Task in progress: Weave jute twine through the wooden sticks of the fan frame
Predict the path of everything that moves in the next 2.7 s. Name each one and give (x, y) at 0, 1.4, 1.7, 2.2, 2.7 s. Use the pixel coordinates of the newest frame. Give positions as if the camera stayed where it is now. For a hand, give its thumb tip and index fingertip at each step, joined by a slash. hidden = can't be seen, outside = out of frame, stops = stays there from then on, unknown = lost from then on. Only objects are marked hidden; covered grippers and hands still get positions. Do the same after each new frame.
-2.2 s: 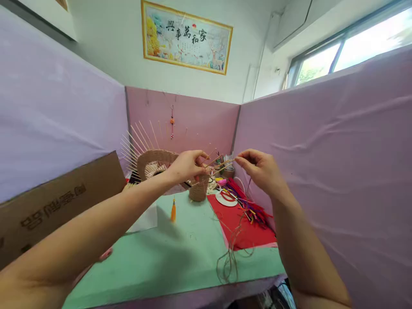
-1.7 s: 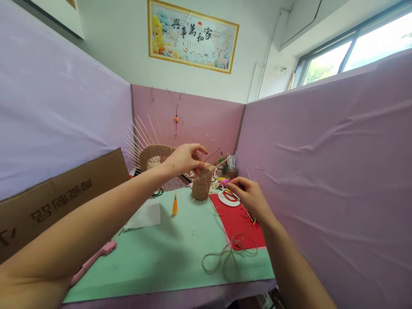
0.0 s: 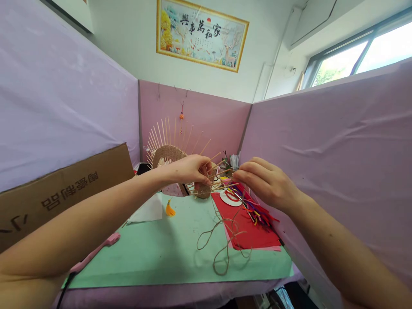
woven fan frame with wooden sticks: (173, 157) (172, 156) (171, 157) (174, 161) (177, 165)
jute twine strand: (224, 236) (212, 223) (212, 222) (211, 223) (204, 225)
left hand: (211, 185)/(208, 176) (214, 170)/(212, 168) (214, 169)/(211, 167) (216, 172)/(219, 169) (199, 191)/(193, 172)
right hand: (241, 179)/(233, 182) (222, 178)/(223, 177) (218, 177)/(217, 179) (216, 178)/(214, 180) (211, 185)/(211, 187)

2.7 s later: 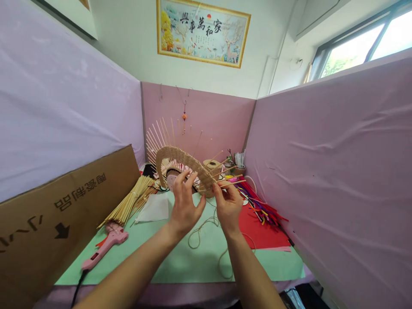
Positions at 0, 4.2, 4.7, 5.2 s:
woven fan frame with wooden sticks: (180, 165) hidden hidden (132, 194)
jute twine strand: (209, 225) (202, 246) (218, 237) (236, 222)
right hand: (216, 185)/(215, 186) (212, 195)/(214, 195) (205, 153)/(208, 153) (248, 187)/(249, 185)

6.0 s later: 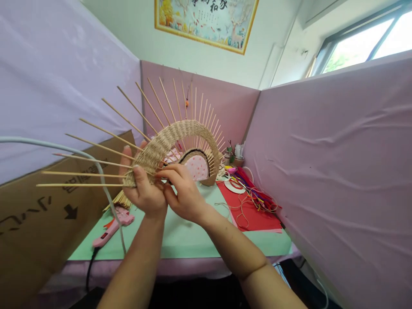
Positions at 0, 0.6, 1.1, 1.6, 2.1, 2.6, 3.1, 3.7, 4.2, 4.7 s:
woven fan frame with wooden sticks: (180, 146) (187, 144) (184, 159) (184, 163) (183, 167) (184, 171) (180, 184) (179, 183) (179, 177) (183, 175)
jute twine strand: (233, 208) (193, 229) (192, 227) (189, 227) (186, 227) (185, 228) (190, 211) (126, 179) (173, 181) (173, 182)
left hand: (137, 166)/(130, 152) (144, 157)/(141, 144) (148, 172)/(146, 162) (151, 176)/(145, 167) (153, 186)/(151, 177) (150, 188)/(151, 181) (147, 190)/(151, 186) (148, 191)/(152, 187) (150, 190)/(156, 183) (153, 189)/(156, 185)
right hand: (168, 185)/(155, 179) (167, 170)/(163, 164) (164, 174)/(164, 178) (164, 172)/(165, 175) (158, 176)/(159, 179) (157, 179)/(157, 182) (145, 175)/(152, 182) (123, 166)/(126, 172) (183, 176)/(185, 179) (178, 181)/(180, 185)

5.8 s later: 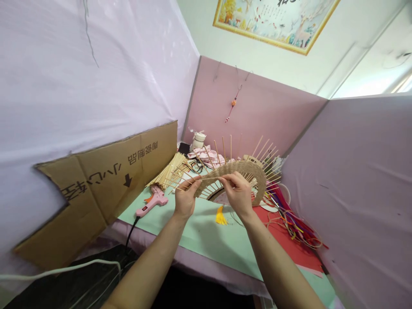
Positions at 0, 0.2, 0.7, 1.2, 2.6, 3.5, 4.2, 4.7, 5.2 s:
jute twine strand: (212, 179) (211, 179) (210, 181) (245, 215) (273, 227) (250, 218) (247, 217) (247, 219) (234, 219)
right hand: (219, 177)/(220, 181) (219, 179)/(220, 183) (219, 184)/(218, 188) (215, 198)/(211, 198) (248, 184)/(255, 178) (222, 186)/(224, 181) (211, 174)/(210, 177) (211, 174)/(210, 176) (210, 171)/(210, 174)

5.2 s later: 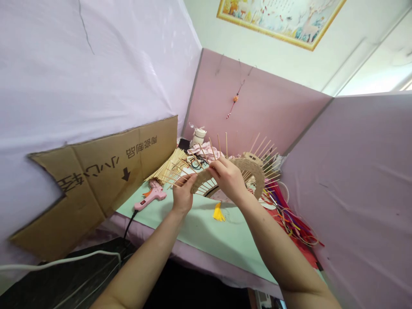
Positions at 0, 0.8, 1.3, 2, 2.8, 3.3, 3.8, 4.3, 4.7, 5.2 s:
jute twine strand: (232, 215) (207, 165) (188, 155) (236, 212) (236, 211) (238, 213) (234, 214) (236, 218) (234, 218) (232, 214)
left hand: (196, 174)/(195, 175) (195, 174)/(194, 174) (196, 174)/(194, 175) (193, 174)/(198, 172) (194, 174)/(196, 173) (193, 173)/(195, 172) (194, 173)/(197, 173) (194, 174)/(197, 174) (190, 178)/(191, 181) (192, 192)/(183, 187)
right hand: (210, 167)/(209, 170) (213, 154)/(211, 159) (191, 141)/(188, 145) (231, 168)/(232, 171) (226, 171)/(231, 177) (224, 176)/(219, 177) (211, 177)/(215, 177) (218, 169)/(213, 169) (210, 172)/(208, 174) (207, 166)/(207, 168)

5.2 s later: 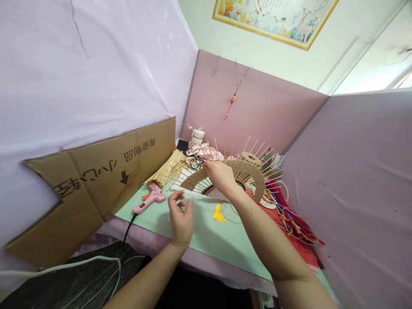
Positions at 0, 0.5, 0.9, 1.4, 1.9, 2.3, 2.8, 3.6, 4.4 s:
woven fan frame with wooden sticks: (229, 176) (233, 177) (235, 179) (234, 181) (235, 182) (232, 183) (233, 183) (234, 181) (235, 179)
jute twine strand: (232, 215) (233, 215) (235, 215) (236, 216) (199, 165) (201, 162) (238, 210) (248, 222) (248, 222)
left hand: (191, 194)/(182, 188) (205, 170)/(197, 155) (203, 173)/(196, 158) (203, 173)/(193, 159) (204, 175)/(193, 160) (205, 176)/(194, 162) (206, 175)/(197, 163) (212, 164)/(205, 165) (217, 166)/(205, 166)
right hand: (206, 167)/(206, 169) (207, 168)/(208, 170) (215, 171)/(213, 167) (218, 171)/(216, 170) (205, 155)/(206, 158) (204, 147)/(202, 149) (235, 174)/(234, 177) (232, 169)/(232, 173) (233, 167)/(233, 170)

